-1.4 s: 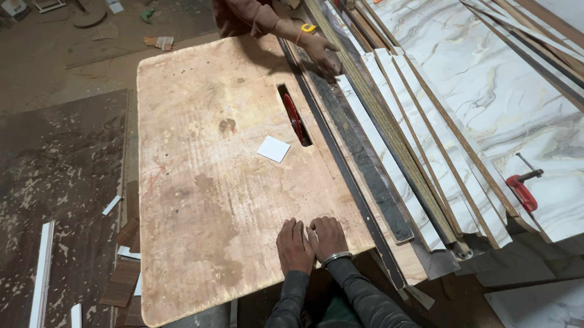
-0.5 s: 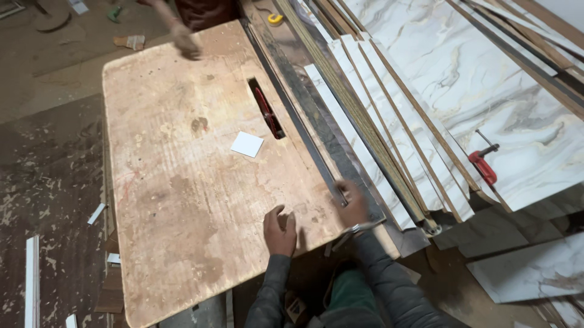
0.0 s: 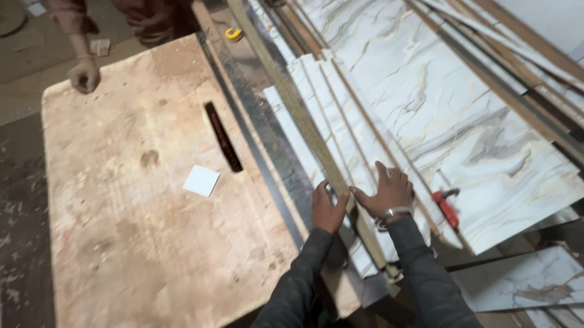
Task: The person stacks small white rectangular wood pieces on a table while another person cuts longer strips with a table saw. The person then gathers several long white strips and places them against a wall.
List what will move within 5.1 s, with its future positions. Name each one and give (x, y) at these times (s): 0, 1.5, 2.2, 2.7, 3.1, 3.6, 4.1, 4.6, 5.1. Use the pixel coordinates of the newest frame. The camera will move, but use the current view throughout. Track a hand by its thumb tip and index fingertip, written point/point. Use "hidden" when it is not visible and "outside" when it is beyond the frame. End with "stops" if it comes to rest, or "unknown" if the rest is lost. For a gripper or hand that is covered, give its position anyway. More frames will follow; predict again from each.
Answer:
large bundle of white marble-patterned strips: (351, 155) (329, 180) (332, 179) (341, 181) (343, 173) (307, 176) (361, 200) outside outside
left hand: (350, 188)/(326, 174) (312, 195)/(304, 203) (338, 189)/(299, 196) (361, 195)/(315, 194) (342, 208)/(343, 205) (304, 210)/(319, 200) (337, 246)/(353, 237) outside outside
right hand: (357, 187)/(387, 159) (324, 205)/(347, 173) (324, 168)/(352, 161) (346, 182)/(351, 183) (352, 216)/(373, 180) (331, 248)/(350, 189) (364, 314)/(407, 245) outside outside

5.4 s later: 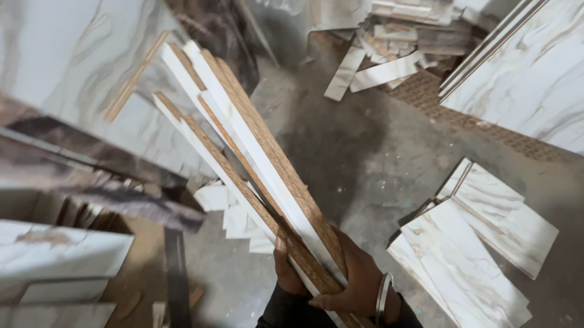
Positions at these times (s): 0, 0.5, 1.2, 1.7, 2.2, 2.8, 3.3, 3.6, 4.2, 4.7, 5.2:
large bundle of white marble-patterned strips: (265, 191) (318, 111) (380, 67) (476, 51) (551, 86) (514, 141) (463, 160) (480, 203) outside outside outside
left hand: (277, 239)/(306, 218) (321, 139)/(340, 137) (369, 82)/(380, 92) (449, 65)/(449, 75) (522, 84)/(508, 112) (506, 123)/(476, 142) (463, 132)/(446, 155) (457, 168)/(426, 187) (420, 291)/(376, 288) (336, 323)/(295, 324) outside
right hand: (314, 301)/(327, 224) (361, 160)/(361, 124) (417, 95)/(412, 83) (492, 74)/(495, 71) (539, 71)/(550, 102) (480, 88)/(475, 132) (429, 106)/(422, 145) (425, 135)/(427, 166) (404, 208)/(366, 245) (341, 269)/(283, 288) outside

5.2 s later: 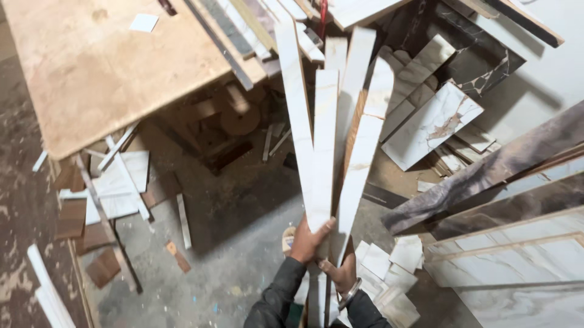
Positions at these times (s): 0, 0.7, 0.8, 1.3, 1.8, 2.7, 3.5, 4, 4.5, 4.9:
large bundle of white marble-patterned strips: (330, 182) (316, 99) (305, 76) (271, 43) (227, 36) (181, 66) (169, 72) (158, 83) (160, 88) (149, 85)
left hand: (333, 222)/(325, 209) (324, 132)/(308, 123) (316, 108)/(300, 103) (292, 69)/(274, 68) (257, 58)/(239, 53) (213, 91)/(207, 90) (188, 80)/(179, 80) (194, 97)/(145, 99) (189, 95)/(137, 100) (277, 28)/(266, 24)
right hand: (318, 258)/(332, 228) (312, 159)/(319, 146) (306, 135)/(309, 127) (292, 91)/(292, 82) (262, 70)/(260, 74) (218, 85)/(218, 75) (179, 75)/(189, 78) (164, 75)/(174, 59) (281, 31)/(299, 15) (287, 63)/(301, 40)

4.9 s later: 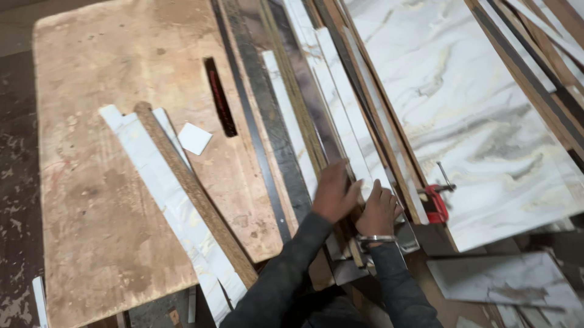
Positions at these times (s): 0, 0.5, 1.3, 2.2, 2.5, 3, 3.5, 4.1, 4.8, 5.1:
large bundle of white marble-patterned strips: (187, 210) (187, 210) (187, 210) (187, 210) (187, 210) (187, 210) (193, 209) (194, 217) (204, 207) (222, 218)
small bunch of white marble-patterned strips: (356, 141) (342, 153) (347, 157) (314, 153) (249, 166) (200, 199) (215, 192) (214, 194) (195, 195) (206, 208)
single white marble-patterned strip: (296, 148) (296, 148) (296, 148) (296, 148) (296, 148) (296, 148) (286, 156) (240, 140) (194, 181) (203, 189)
left hand: (360, 181)/(346, 164) (373, 179)/(336, 165) (370, 171)/(339, 161) (327, 176)/(291, 150) (276, 198)/(225, 176) (226, 201)/(173, 209) (229, 201)/(169, 209) (227, 211)/(164, 207) (189, 206)/(173, 204) (212, 219)/(211, 235)
right hand: (357, 203)/(382, 179) (352, 201)/(370, 182) (358, 213)/(371, 195) (349, 188)/(352, 170) (283, 198)/(276, 179) (233, 222)/(227, 199) (318, 243)/(330, 210) (294, 254)/(303, 225) (216, 215)/(243, 188) (232, 223)/(241, 219)

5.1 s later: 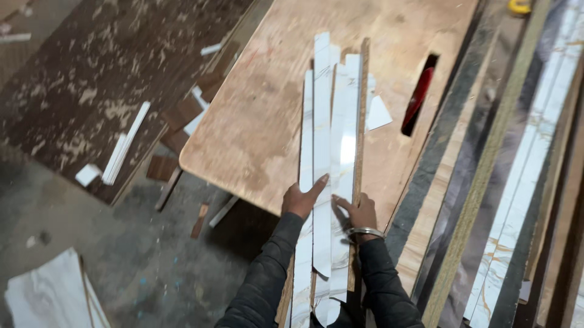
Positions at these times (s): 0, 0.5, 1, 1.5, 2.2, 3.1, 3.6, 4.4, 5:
large bundle of white marble-patterned strips: (330, 187) (323, 189) (293, 206) (160, 185) (82, 76) outside outside outside outside
small bunch of white marble-patterned strips: (324, 169) (312, 176) (279, 194) (148, 175) (81, 71) outside outside outside outside
single white marble-patterned strip: (358, 159) (349, 159) (311, 183) (145, 160) (52, 33) hidden hidden hidden hidden
left hand: (324, 182)/(302, 189) (317, 200)/(290, 196) (294, 225)/(279, 199) (172, 220)/(133, 184) (79, 88)/(57, 66) outside outside outside outside
right hand: (334, 198)/(339, 199) (342, 207)/(338, 200) (299, 225)/(300, 209) (177, 209)/(185, 181) (106, 93)/(112, 83) outside outside outside outside

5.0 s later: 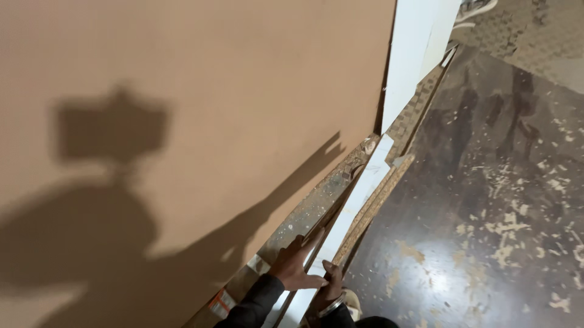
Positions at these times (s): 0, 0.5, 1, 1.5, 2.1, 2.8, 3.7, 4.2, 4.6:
large bundle of white marble-patterned strips: (339, 237) (324, 212) (327, 210) (323, 213) (321, 218) stops
small bunch of white marble-patterned strips: (342, 232) (326, 208) (329, 208) (325, 211) (323, 215) stops
left hand: (322, 287)/(320, 229) (308, 252)/(310, 210) (311, 248)/(316, 208) (308, 250)/(312, 209) (303, 252)/(309, 213) stops
right hand: (327, 262)/(320, 257) (316, 237)/(311, 232) (319, 228)/(314, 224) (315, 228)/(312, 225) (313, 230)/(309, 226) (315, 230)/(310, 226) (311, 229)/(307, 226) stops

